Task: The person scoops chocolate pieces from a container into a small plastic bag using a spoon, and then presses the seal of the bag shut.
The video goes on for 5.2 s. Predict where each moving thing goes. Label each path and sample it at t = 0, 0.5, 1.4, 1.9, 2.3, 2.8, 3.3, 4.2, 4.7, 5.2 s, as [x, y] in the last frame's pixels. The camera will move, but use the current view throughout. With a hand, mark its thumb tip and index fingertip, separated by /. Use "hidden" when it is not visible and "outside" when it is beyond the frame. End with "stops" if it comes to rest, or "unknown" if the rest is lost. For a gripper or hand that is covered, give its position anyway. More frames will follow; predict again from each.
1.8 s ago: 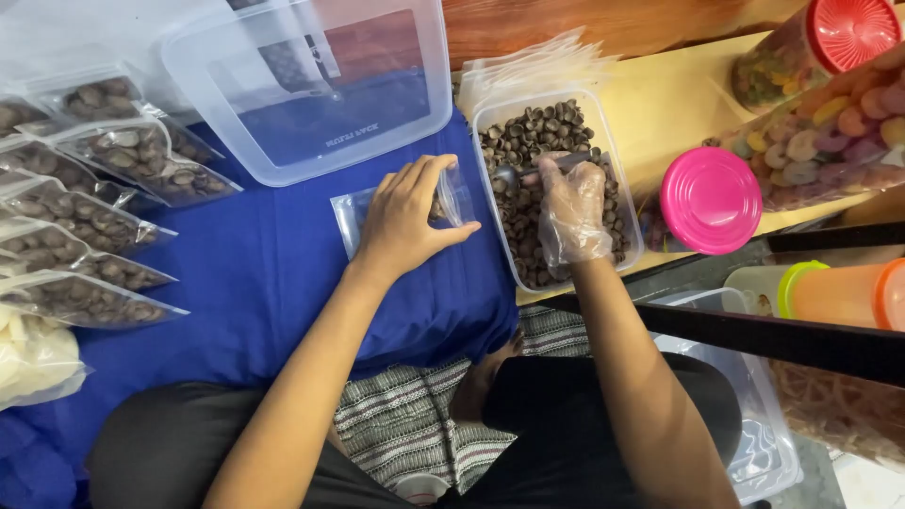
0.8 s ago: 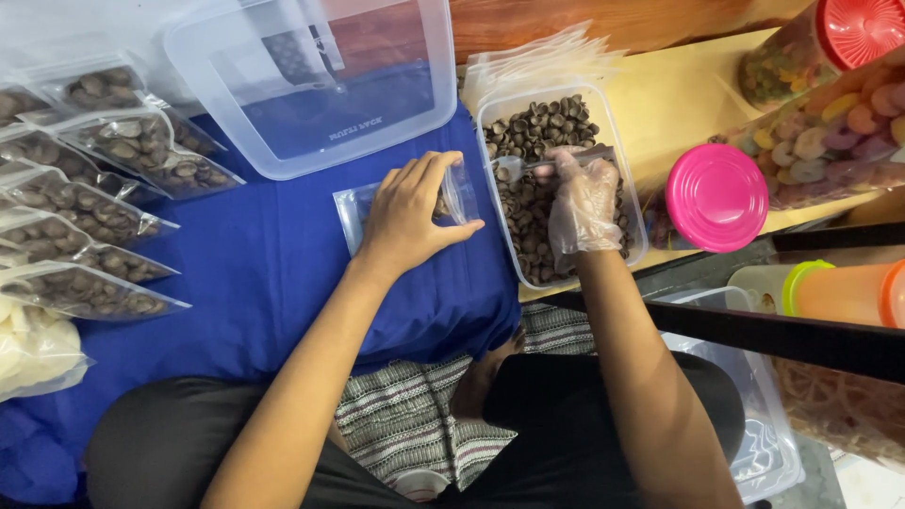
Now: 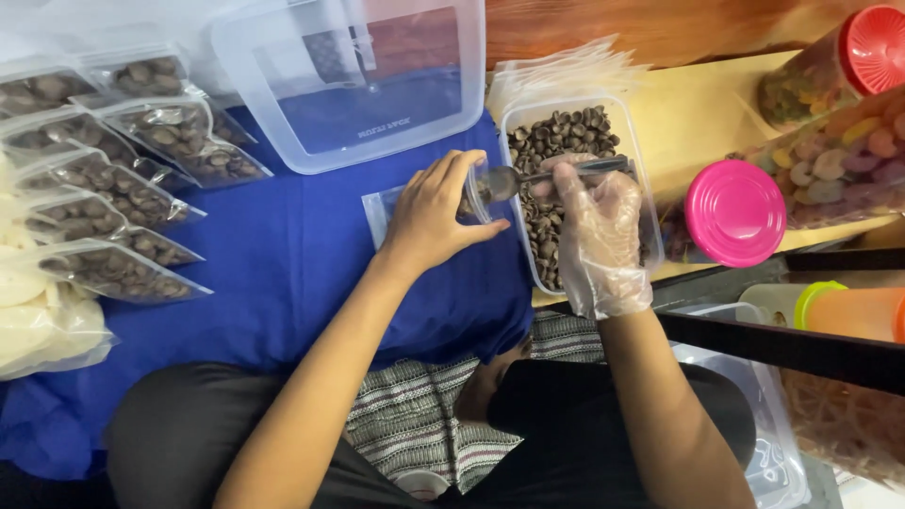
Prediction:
metal spoon: [544, 175] [536, 182] [601, 155] [576, 170] [574, 172] [592, 168] [551, 180] [542, 185] [593, 162] [574, 186]
right hand: [556, 163]/[540, 168] [546, 170]/[531, 178] [615, 147]/[602, 144] [582, 162]/[571, 163] [572, 165]/[562, 163] [605, 163]/[595, 160] [563, 169]/[546, 171] [550, 172]/[533, 176] [607, 156]/[598, 151] [575, 203]/[570, 182]

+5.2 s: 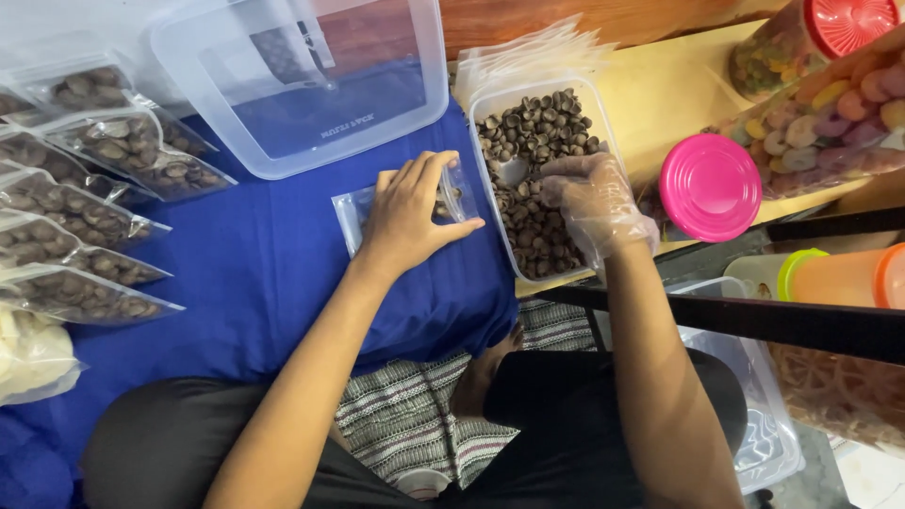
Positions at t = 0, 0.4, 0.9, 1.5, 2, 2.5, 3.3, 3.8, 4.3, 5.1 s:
metal spoon: [544, 173] [560, 174] [572, 156] [587, 142] [562, 193] [557, 199] [517, 175] [484, 145] stops
small clear zip bag: [406, 211] [405, 211] [403, 210] [401, 207] [403, 209] [403, 208] [401, 209] [405, 208] [395, 218] [325, 242]
left hand: [479, 225]/[458, 158] [478, 226]/[456, 159] [475, 227]/[455, 158] [473, 225]/[452, 157] [476, 225]/[453, 158] [474, 224]/[453, 158] [474, 226]/[452, 158] [478, 235]/[457, 159] [441, 257]/[413, 160] [290, 212]/[293, 225]
right hand: [548, 190]/[541, 168] [569, 175]/[553, 170] [570, 159]/[561, 148] [584, 140]/[587, 143] [561, 173]/[549, 166] [561, 198]/[548, 198] [525, 209]/[521, 196] [455, 178]/[459, 160] [416, 197]/[421, 166] [371, 217]/[367, 208]

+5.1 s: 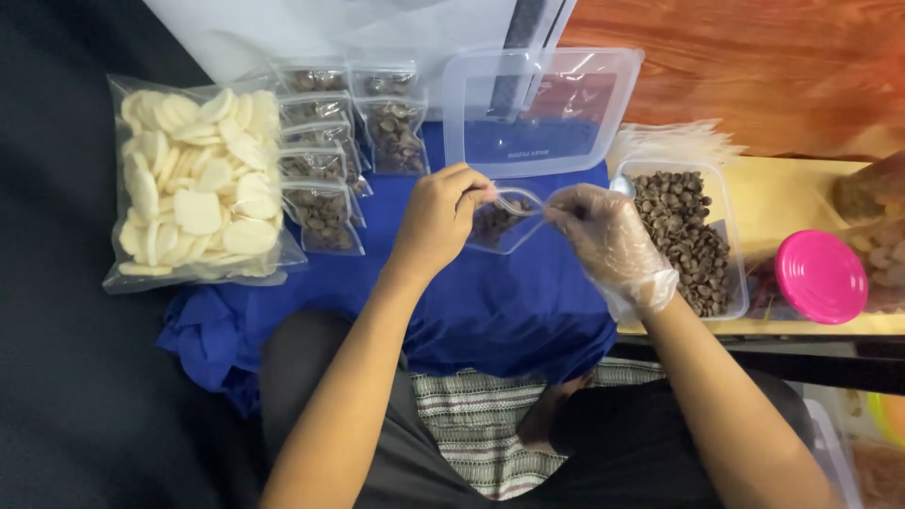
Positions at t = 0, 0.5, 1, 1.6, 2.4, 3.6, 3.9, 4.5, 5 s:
small clear zip bag: [503, 219] [503, 220] [498, 212] [501, 205] [503, 212] [489, 203] [499, 204] [504, 209] [515, 195]
left hand: [494, 188]/[490, 199] [495, 193]/[494, 205] [488, 187]/[487, 196] [486, 178]/[489, 189] [481, 188]/[483, 195] [471, 188]/[467, 195] [488, 200]/[484, 207] [504, 208]/[497, 210] [505, 185]/[484, 178]
right hand: [541, 210]/[539, 202] [534, 210]/[533, 213] [534, 202]/[526, 200] [542, 192]/[536, 197] [538, 193]/[534, 197] [529, 193]/[528, 194] [530, 194]/[536, 200] [534, 205]/[530, 212] [554, 192]/[544, 193]

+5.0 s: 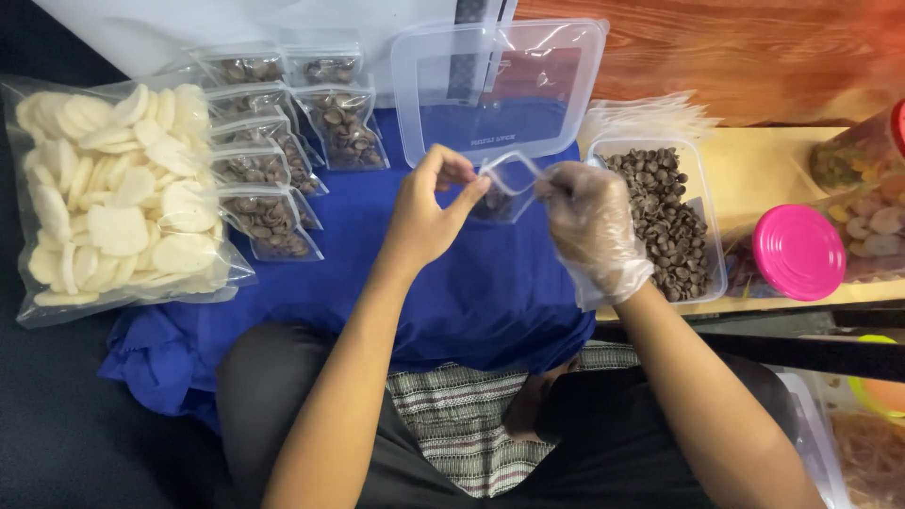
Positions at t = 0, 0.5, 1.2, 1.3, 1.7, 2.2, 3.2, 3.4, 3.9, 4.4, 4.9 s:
small clear zip bag: [502, 191] [502, 188] [497, 206] [502, 212] [508, 219] [504, 213] [503, 213] [503, 215] [506, 215] [504, 214] [529, 210]
left hand: [490, 182]/[469, 174] [530, 205]/[467, 148] [517, 234]/[508, 168] [518, 241]/[519, 179] [513, 250]/[528, 193] [519, 251]/[528, 176] [520, 247]/[522, 172] [526, 251]/[528, 176] [535, 253]/[522, 167] [538, 246]/[520, 165] [539, 235]/[555, 154]
right hand: [543, 188]/[533, 188] [530, 194]/[530, 197] [553, 246]/[506, 210] [544, 251]/[496, 216] [531, 260]/[512, 224] [522, 249]/[498, 210] [523, 249]/[497, 225] [522, 248]/[500, 225] [523, 256]/[485, 204] [522, 226]/[504, 194] [558, 188]/[576, 164]

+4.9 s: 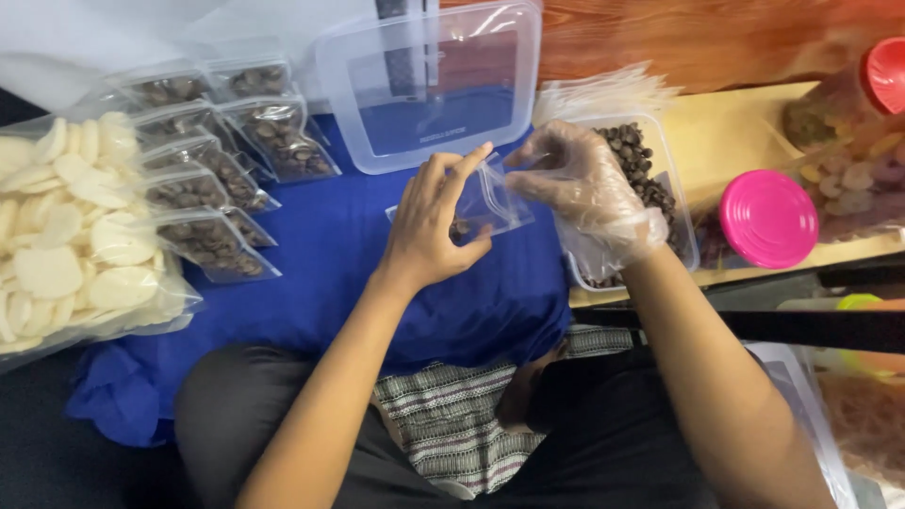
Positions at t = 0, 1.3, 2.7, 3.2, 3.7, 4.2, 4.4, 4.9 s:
metal spoon: hidden [588, 178] [652, 143] [639, 154] [626, 156] [646, 145] [628, 153] [622, 160]
small clear zip bag: [470, 208] [500, 206] [495, 208] [491, 206] [488, 204] stops
left hand: [486, 232]/[488, 147] [552, 230]/[549, 171] [543, 233]/[548, 173] [540, 228]/[544, 171] [535, 224]/[542, 168] [533, 222]/[540, 164] [531, 222]/[539, 163] [532, 220]/[541, 149]
right hand: [493, 183]/[512, 155] [570, 213]/[582, 210] [663, 132]/[645, 139] [651, 145]/[632, 152] [625, 151]/[609, 158] [664, 141]/[645, 147] [646, 143]/[627, 149] [630, 148]/[618, 156]

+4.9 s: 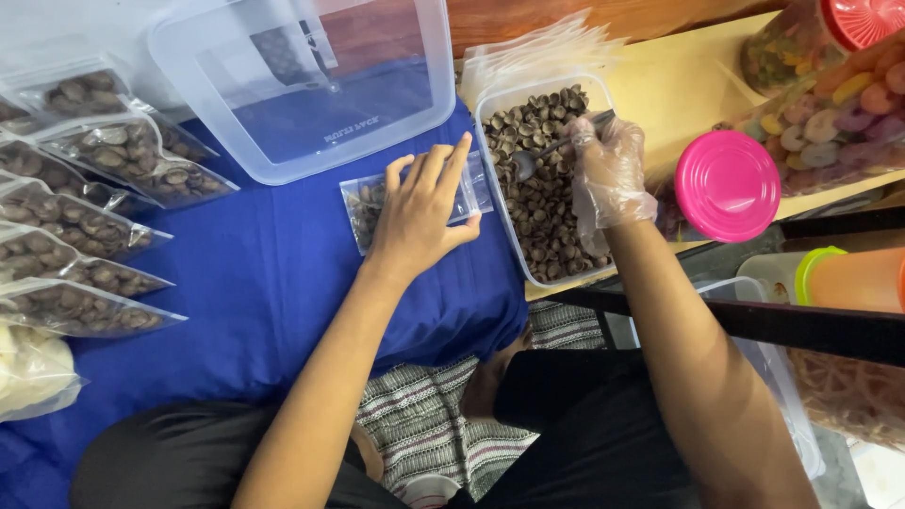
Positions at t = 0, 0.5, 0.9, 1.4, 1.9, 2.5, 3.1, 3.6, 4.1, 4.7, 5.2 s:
metal spoon: [559, 144] [560, 150] [559, 150] [572, 151] [566, 147] [539, 153] [573, 121] [562, 134] [569, 124] [575, 131] [574, 149]
left hand: [472, 218]/[468, 137] [487, 213]/[474, 140] [485, 207]/[476, 142] [487, 206]/[473, 139] [489, 202]/[470, 132] [492, 204]/[465, 127] [484, 204]/[466, 134] [487, 204]/[465, 132] [486, 209]/[469, 135] stops
right hand: [576, 119]/[563, 129] [586, 125]/[566, 137] [589, 130]/[573, 140] [603, 136]/[587, 142] [604, 126]/[584, 134] [565, 134]/[544, 136] [601, 106]/[583, 107] [590, 111]/[572, 120] [589, 103]/[572, 112] [588, 115]/[578, 119] [599, 134]/[583, 140]

